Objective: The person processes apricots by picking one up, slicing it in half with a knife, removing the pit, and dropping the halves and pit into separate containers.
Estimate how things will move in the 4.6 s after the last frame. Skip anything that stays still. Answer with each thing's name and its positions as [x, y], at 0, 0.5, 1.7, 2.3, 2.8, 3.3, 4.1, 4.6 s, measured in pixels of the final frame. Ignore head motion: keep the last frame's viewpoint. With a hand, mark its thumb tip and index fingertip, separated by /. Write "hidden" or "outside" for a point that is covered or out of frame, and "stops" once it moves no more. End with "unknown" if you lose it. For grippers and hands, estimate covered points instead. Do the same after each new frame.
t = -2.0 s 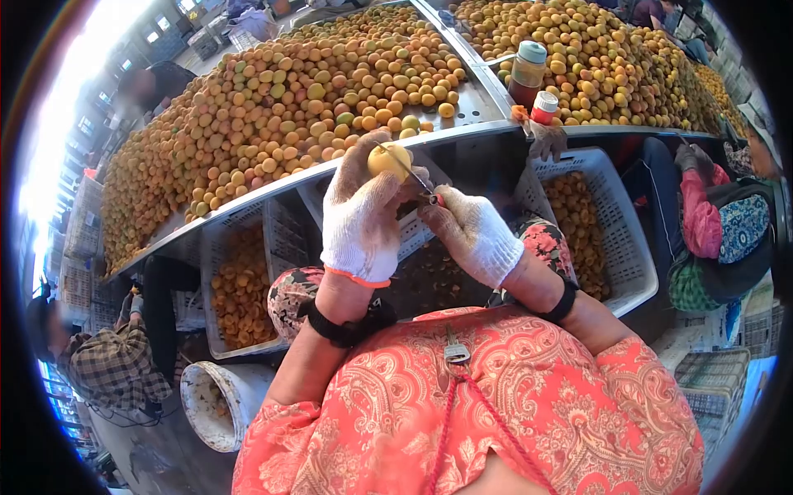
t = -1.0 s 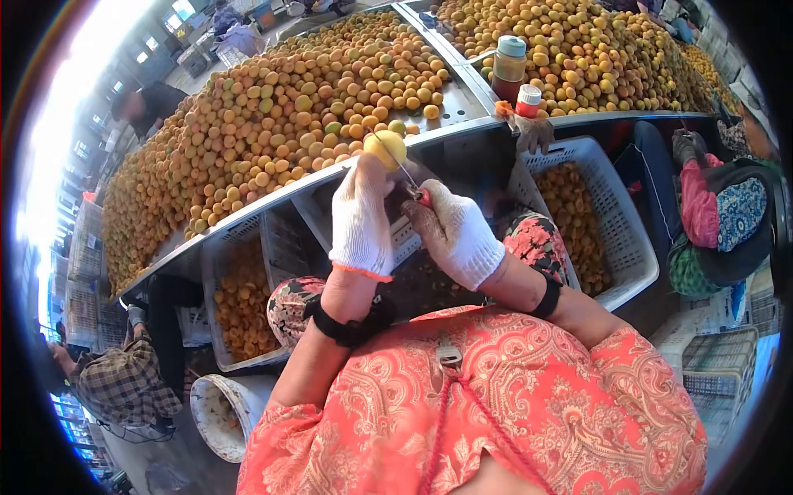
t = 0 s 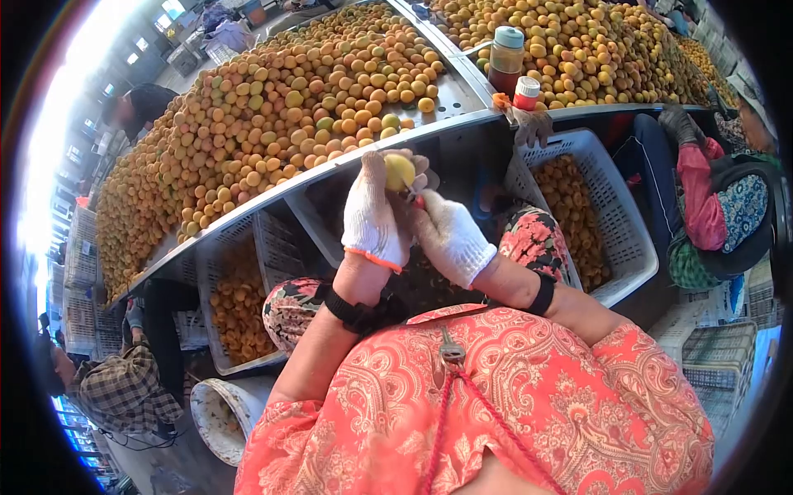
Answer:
red-handled curved pitting knife: [413, 197] [417, 195] [438, 143] [367, 164] [387, 136] [391, 130] [384, 158] [385, 125]
yellow apricot: [396, 172] [400, 170] [423, 181] [392, 186] [374, 189] [370, 195] [367, 190] [364, 189]
left hand: [372, 154]/[403, 157] [371, 156]/[413, 162] [414, 176]/[428, 184] [369, 177]/[394, 182] [360, 174]/[379, 197] [353, 172]/[380, 177] [364, 184]/[378, 174] [359, 181]/[375, 171]
right hand: [410, 209]/[413, 208] [412, 210]/[418, 201] [421, 150]/[428, 159] [366, 176]/[376, 172] [377, 149]/[378, 157] [372, 133]/[374, 136] [371, 168]/[382, 162] [372, 116]/[370, 127]

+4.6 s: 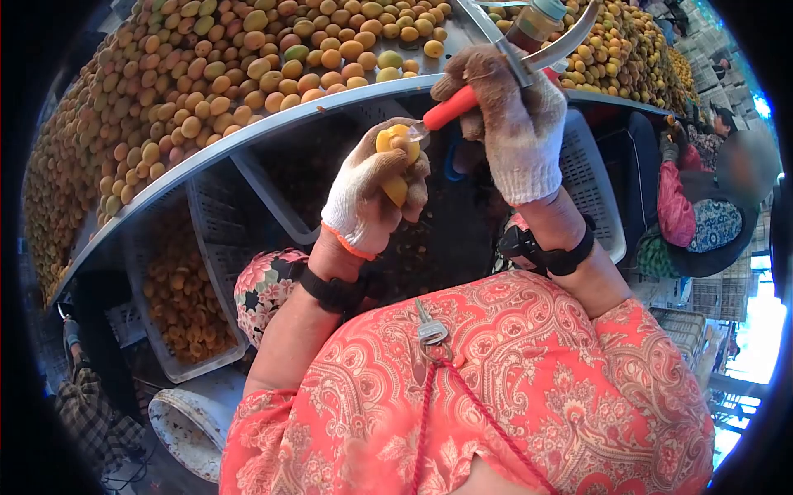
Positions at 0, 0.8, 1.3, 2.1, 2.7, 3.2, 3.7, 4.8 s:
red-handled curved pitting knife: [498, 77] [509, 104] [493, 110] [473, 111] [494, 124] [506, 180] [477, 182] [524, 143]
yellow apricot: [396, 156] [391, 159] [386, 156] [412, 160] [367, 177] [142, 275] hidden hidden
left hand: [399, 146]/[411, 129] [397, 151]/[405, 132] [391, 148]/[400, 133] [422, 173]/[410, 144] [350, 138]/[372, 153] [129, 251]/[113, 258] [293, 46]/[290, 32] [491, 142]/[470, 96]
right hand: [488, 55]/[454, 68] [447, 86]/[436, 122] [448, 80]/[443, 124] [453, 72]/[476, 114] [494, 77]/[499, 114] [493, 186]/[498, 187] [464, 191]/[471, 191] [526, 158]/[512, 169]

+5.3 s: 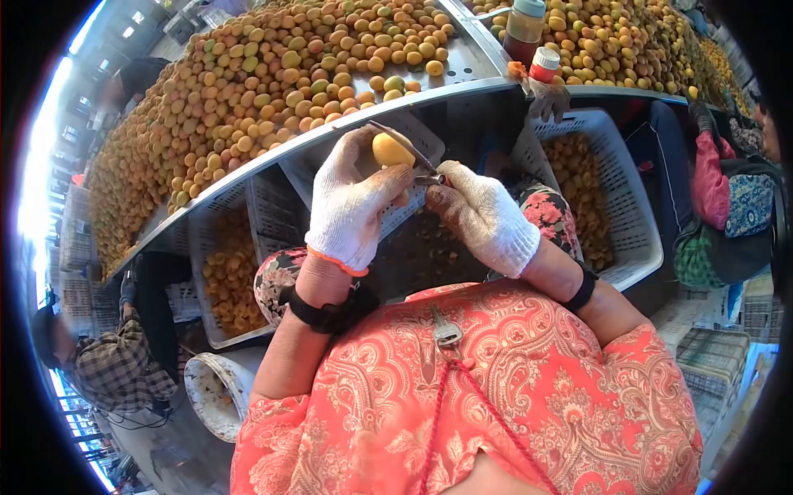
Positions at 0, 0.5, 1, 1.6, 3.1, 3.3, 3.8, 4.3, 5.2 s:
red-handled curved pitting knife: [436, 176] [435, 177] [433, 162] [433, 158] [424, 178] [478, 121] [485, 119] [493, 119] [470, 125]
orange-yellow apricot: [393, 150] [394, 145] [402, 131] [413, 134] [386, 148] [443, 154] [460, 158] [467, 164] [449, 162]
left hand: [404, 166]/[396, 136] [412, 159]/[388, 126] [408, 139]/[405, 116] [402, 134]/[419, 131] [376, 135]/[389, 130] [433, 158]/[431, 125] [454, 167]/[459, 151] [455, 156]/[473, 163] [421, 141]/[452, 141]
right hand: [431, 192]/[440, 197] [425, 194]/[437, 192] [424, 179]/[433, 180] [431, 178]/[436, 173] [423, 190]/[435, 178] [466, 138]/[480, 139] [469, 136]/[476, 146] [479, 134]/[481, 144] [462, 140]/[477, 145]

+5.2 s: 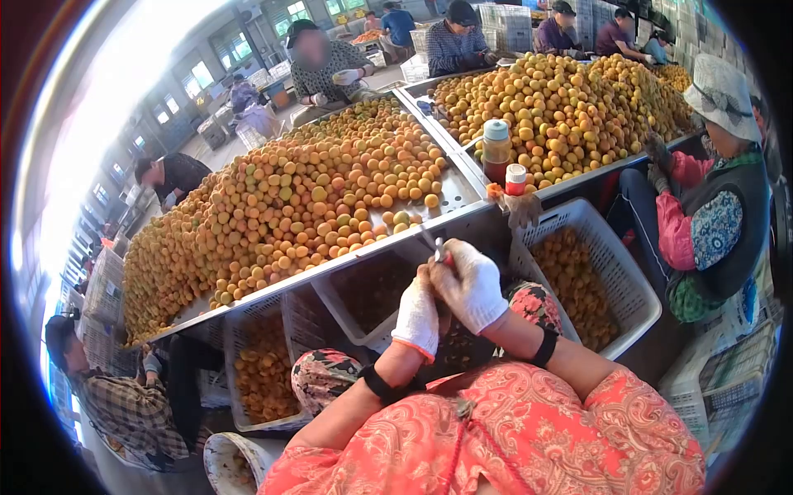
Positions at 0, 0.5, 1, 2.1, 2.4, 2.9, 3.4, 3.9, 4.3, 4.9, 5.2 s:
red-handled curved pitting knife: [439, 251] [457, 234] [425, 285] [422, 294] [422, 290] [423, 291] [426, 280] [429, 281] [429, 283] [436, 284] [437, 290]
orange-yellow apricot: [427, 276] [418, 276] [391, 272] [389, 274] [387, 270] [403, 273] [412, 269] [418, 269] [414, 270] [410, 265] [406, 268]
left hand: [415, 264]/[437, 262] [426, 286]/[421, 260] [388, 286]/[381, 250] [390, 285]/[380, 255] [391, 281]/[382, 252] [388, 271]/[401, 257] [397, 262]/[417, 260] [401, 260]/[425, 265] [399, 266]/[425, 264] [414, 273]/[415, 258] [411, 275]/[409, 258]
right hand: [434, 262]/[445, 263] [448, 248]/[447, 253] [417, 302]/[426, 302] [416, 309]/[426, 306] [416, 305]/[426, 303] [419, 305]/[428, 300] [430, 299]/[432, 287] [427, 297]/[432, 290] [425, 295]/[426, 282] [431, 301]/[438, 301] [435, 306]/[440, 300]

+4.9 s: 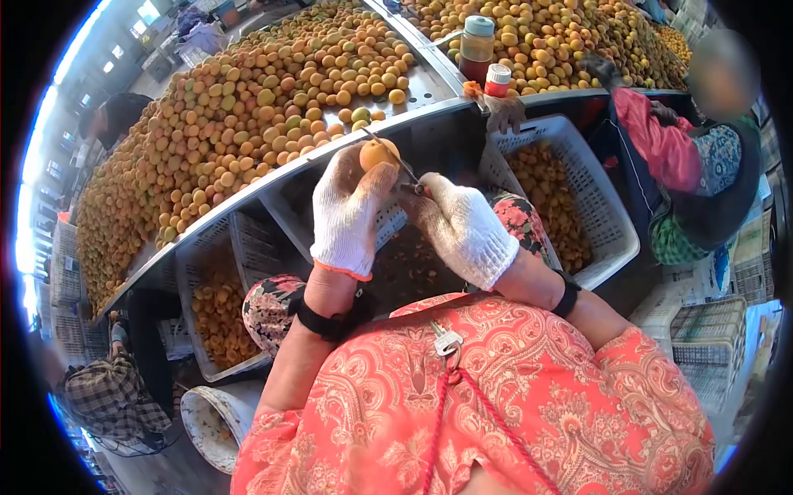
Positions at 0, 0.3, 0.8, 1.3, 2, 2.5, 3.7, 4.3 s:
red-handled curved pitting knife: [415, 183] [418, 190] [414, 196] [408, 193] [402, 187] [439, 170] [409, 136] [342, 168]
orange-yellow apricot: [379, 157] [374, 160] [391, 166] [388, 162] [381, 165] [378, 175] hidden hidden
left hand: [386, 166]/[386, 149] [382, 168]/[378, 147] [371, 156]/[402, 156] [385, 157]/[392, 155] [366, 153]/[389, 158] [344, 162]/[385, 171] [387, 158]/[413, 180] [340, 171]/[362, 190]
right hand: [409, 205]/[417, 206] [415, 213]/[421, 204] [410, 213]/[414, 190] [410, 211]/[417, 199] [395, 206]/[400, 197] [418, 184]/[418, 194] [393, 142]/[396, 150] [341, 176]/[348, 170]

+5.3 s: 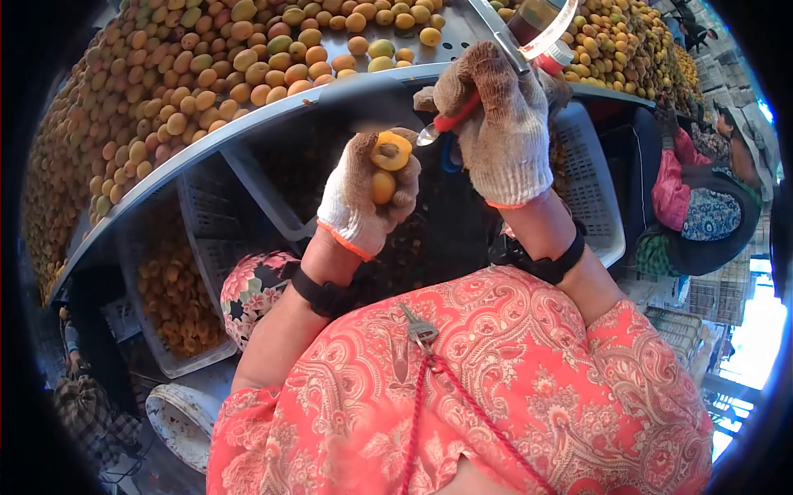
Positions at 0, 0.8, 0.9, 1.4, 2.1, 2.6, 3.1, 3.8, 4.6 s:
red-handled curved pitting knife: [496, 77] [483, 85] [474, 90] [478, 84] [485, 85] [486, 84] [489, 85] [382, 182] [421, 141]
orange-yellow apricot: [389, 160] [406, 165] [407, 164] [405, 163] [405, 163] [407, 174] [412, 164] hidden hidden
left hand: [366, 123]/[406, 139] [394, 139]/[406, 146] [392, 138]/[405, 141] [391, 139]/[401, 146] [430, 162]/[430, 159] [436, 186]/[438, 167] [444, 182]/[434, 149] [377, 136]/[395, 172] [88, 251]/[77, 257]
right hand: [491, 51]/[463, 53] [450, 63]/[437, 68] [439, 79]/[420, 79] [446, 54]/[436, 64] [449, 63]/[444, 97] [446, 58]/[461, 116] [451, 61]/[461, 94] [395, 182]/[388, 169] [407, 163]/[416, 157]

